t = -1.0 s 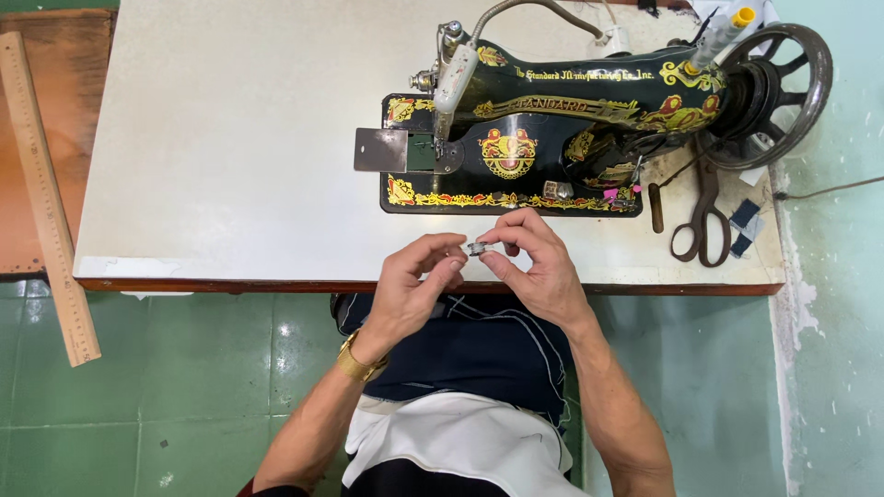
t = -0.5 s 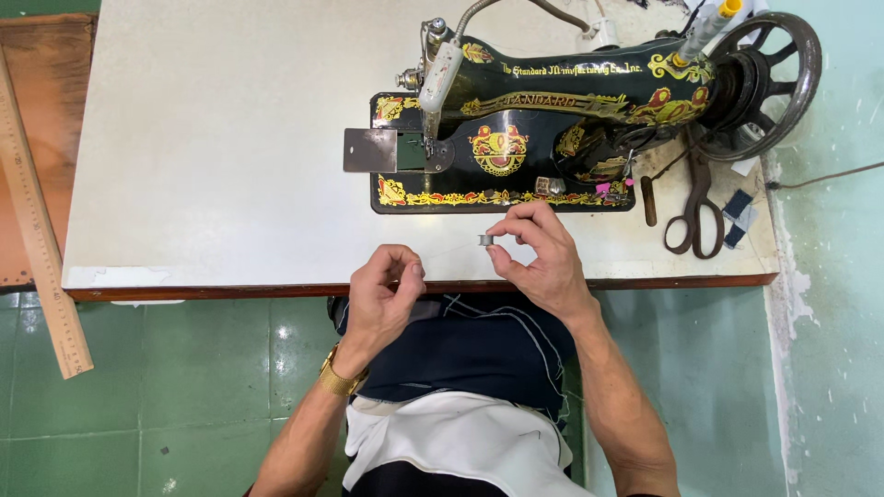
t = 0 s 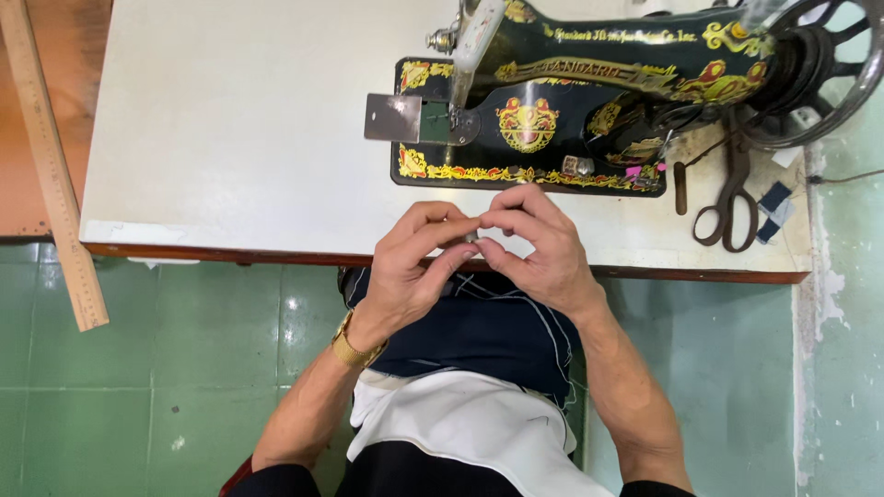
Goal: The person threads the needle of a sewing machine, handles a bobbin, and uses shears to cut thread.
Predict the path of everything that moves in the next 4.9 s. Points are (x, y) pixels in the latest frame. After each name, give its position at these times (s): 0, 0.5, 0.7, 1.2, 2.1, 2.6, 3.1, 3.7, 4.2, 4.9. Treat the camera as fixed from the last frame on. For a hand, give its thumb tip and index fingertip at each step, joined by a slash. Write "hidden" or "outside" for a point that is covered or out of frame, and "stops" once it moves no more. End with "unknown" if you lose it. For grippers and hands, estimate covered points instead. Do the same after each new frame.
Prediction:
small metal bobbin with thread: (471, 237) (474, 233) (487, 235) (489, 229) (489, 236) (487, 243) (483, 239) (479, 240) hidden hidden
shiny metal bobbin case: hidden (517, 218) (510, 219) (500, 220) (495, 231) (493, 239) (489, 235) (483, 237) (493, 237) (487, 252)
left hand: (470, 246)/(475, 215) (468, 241)/(479, 221) (479, 243)/(485, 220) (482, 241)/(481, 226) (485, 244)/(478, 239) (481, 248)/(477, 241) (480, 246)/(478, 241) (476, 247)/(474, 243) (465, 244)/(471, 240) (454, 228)/(459, 228)
right hand: (477, 235)/(476, 221) (523, 230)/(503, 192) (510, 233)/(512, 189) (504, 237)/(498, 200) (490, 249)/(486, 215) (486, 256)/(484, 221) (483, 254)/(481, 212) (481, 252)/(476, 214) (495, 241)/(479, 215) (489, 257)/(479, 239)

